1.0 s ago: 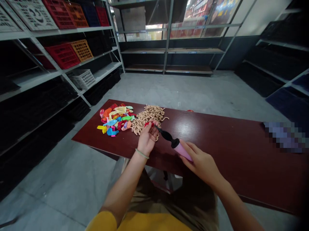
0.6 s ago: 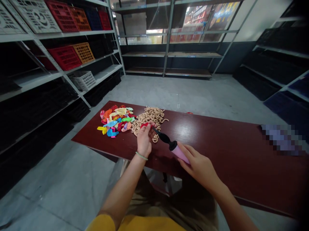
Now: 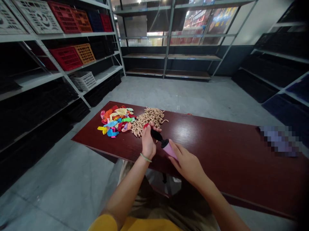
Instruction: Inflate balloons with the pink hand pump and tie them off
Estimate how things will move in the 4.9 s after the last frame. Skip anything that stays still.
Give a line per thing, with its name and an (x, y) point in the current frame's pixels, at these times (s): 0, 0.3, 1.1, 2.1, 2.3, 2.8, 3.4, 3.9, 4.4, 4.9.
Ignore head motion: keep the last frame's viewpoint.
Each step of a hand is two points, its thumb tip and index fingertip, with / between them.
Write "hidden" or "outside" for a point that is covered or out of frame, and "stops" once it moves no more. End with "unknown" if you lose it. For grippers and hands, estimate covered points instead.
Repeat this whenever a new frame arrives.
pink hand pump: (170, 150) (167, 145) (182, 156) (184, 160) (172, 151) (181, 157) (169, 149) (189, 162) (172, 151) (189, 160)
red balloon: (146, 126) (141, 124) (132, 110) (131, 110) (137, 113) (132, 113) (140, 113) (135, 109) (142, 113) (132, 109)
left hand: (150, 125)/(153, 125) (144, 123)/(149, 127) (138, 115)/(142, 119) (138, 118)/(141, 122) (144, 122)/(148, 126) (141, 119)/(144, 123) (147, 123)/(151, 128) (141, 118)/(144, 122) (150, 125)/(154, 130) (139, 118)/(142, 122)
right hand: (172, 156)/(169, 140) (168, 151)/(166, 137) (187, 164)/(187, 149) (189, 169)/(189, 155) (176, 160)/(178, 147) (188, 167)/(188, 153) (172, 157)/(175, 145) (195, 171)/(196, 158) (175, 159)/(178, 147) (195, 169)/(196, 155)

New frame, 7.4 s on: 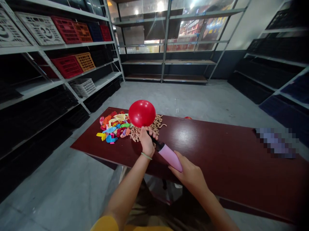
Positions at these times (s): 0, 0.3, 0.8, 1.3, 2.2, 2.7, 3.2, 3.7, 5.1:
pink hand pump: (168, 155) (178, 163) (165, 154) (180, 164) (180, 163) (165, 153) (179, 164) (173, 156) (205, 143)
red balloon: (142, 114) (123, 113) (133, 115) (124, 110) (131, 113) (133, 112) (131, 112) (146, 112) (168, 117)
left hand: (144, 126)/(148, 130) (138, 121)/(142, 125) (144, 127)/(148, 132) (137, 120)/(141, 125) (141, 122)/(145, 127) (144, 127)/(148, 132) (142, 122)/(145, 127) (152, 127)/(156, 132) (166, 134)/(166, 139)
right hand: (173, 166)/(174, 152) (185, 174)/(186, 159) (169, 163)/(171, 150) (186, 174)/(187, 160) (187, 176)/(187, 160) (169, 163)/(171, 150) (185, 176)/(186, 160) (176, 167)/(180, 153) (208, 151)/(213, 141)

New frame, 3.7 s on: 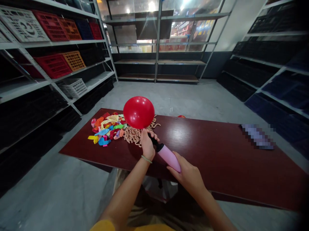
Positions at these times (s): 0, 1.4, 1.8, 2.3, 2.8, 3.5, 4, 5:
pink hand pump: (167, 155) (197, 141) (198, 144) stops
red balloon: (139, 112) (161, 117) (167, 120) (163, 127) (165, 129) (161, 131) (134, 114) (162, 142)
left hand: (146, 128)/(149, 132) (159, 133)/(159, 139) (160, 134)/(160, 141) (153, 143)/(151, 150) (146, 136)/(149, 144) (146, 133)/(147, 131) (114, 124)/(115, 123) (151, 130)/(151, 131)
right hand: (170, 166)/(173, 152) (199, 148)/(204, 138) (183, 139)/(179, 131) (157, 142)/(151, 139) (154, 138)/(152, 139) (150, 131)/(149, 133) (149, 130)/(148, 129) (178, 98)/(179, 99)

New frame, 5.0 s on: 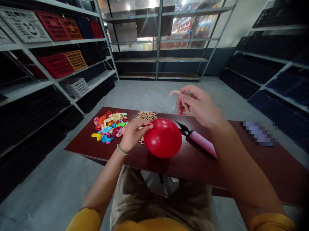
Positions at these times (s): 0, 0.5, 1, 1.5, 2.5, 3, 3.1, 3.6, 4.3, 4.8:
red balloon: (163, 138) (169, 144) (171, 146) (171, 144) (162, 125) (162, 123) (164, 121) (155, 116) (165, 123) (165, 135)
beige string piece: (174, 94) (153, 128) (157, 130) (160, 137) (155, 130) (165, 134) (163, 132) (160, 132) (167, 133) (172, 133)
left hand: (152, 126)/(152, 128) (159, 130)/(157, 134) (156, 126)/(155, 131) (160, 135)/(164, 135) (154, 126)/(152, 128) (157, 128)/(156, 130) (157, 129)/(156, 130) (157, 131)/(157, 131) (158, 132)/(160, 129) (163, 141)/(168, 142)
right hand: (179, 95)/(180, 96) (159, 108)/(159, 109) (161, 116)/(163, 114) (157, 121)/(159, 120) (161, 141)/(156, 140) (174, 136)/(173, 132) (175, 137)/(171, 134) (163, 136)/(165, 134) (176, 133)/(172, 133) (179, 127)/(176, 130)

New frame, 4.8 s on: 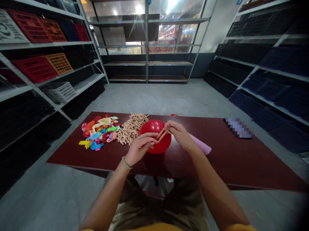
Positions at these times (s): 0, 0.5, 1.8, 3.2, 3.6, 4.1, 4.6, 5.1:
red balloon: (155, 136) (153, 138) (166, 151) (160, 144) (160, 144) (163, 147) stops
beige string piece: (162, 134) (153, 134) (153, 134) (151, 136) (152, 136) (155, 138) (155, 139) (154, 141)
left hand: (153, 142)/(158, 143) (151, 132)/(154, 128) (150, 133)/(151, 141) (149, 135)/(151, 139) (151, 136)/(153, 139) (155, 140)/(156, 147) (154, 138)/(154, 146) (154, 140)/(155, 143)
right hand: (168, 128)/(166, 130) (162, 128)/(159, 134) (155, 123)/(151, 125) (156, 134)/(154, 137) (156, 131)/(154, 134) (161, 134)/(158, 135) (162, 137)/(160, 140) (161, 146)/(157, 148)

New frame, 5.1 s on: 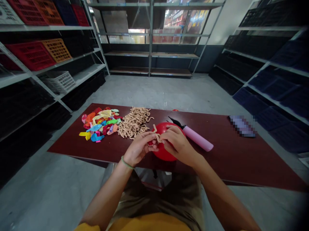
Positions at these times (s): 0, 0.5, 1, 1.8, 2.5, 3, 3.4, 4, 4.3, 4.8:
red balloon: (166, 142) (168, 141) (167, 142) (167, 143) (165, 143) (165, 135) (160, 113) (163, 117) (170, 104) (163, 97)
beige string piece: (157, 135) (156, 133) (155, 132) (154, 135) (154, 135) (153, 135) (153, 128) (154, 137) (160, 126) (156, 110)
left hand: (157, 135)/(157, 138) (159, 134)/(156, 138) (157, 133)/(155, 135) (155, 131)/(153, 134) (152, 127)/(150, 133) (148, 126)/(146, 132) (147, 125)/(146, 128) (154, 135)/(153, 136) (141, 130)/(138, 121) (113, 131)/(113, 128)
right hand: (164, 141)/(160, 143) (163, 134)/(161, 136) (162, 134)/(161, 138) (163, 134)/(161, 134) (163, 140)/(161, 140) (167, 145)/(162, 146) (167, 135)/(171, 126) (175, 125)/(174, 116) (181, 111)/(180, 104) (164, 98)/(171, 92)

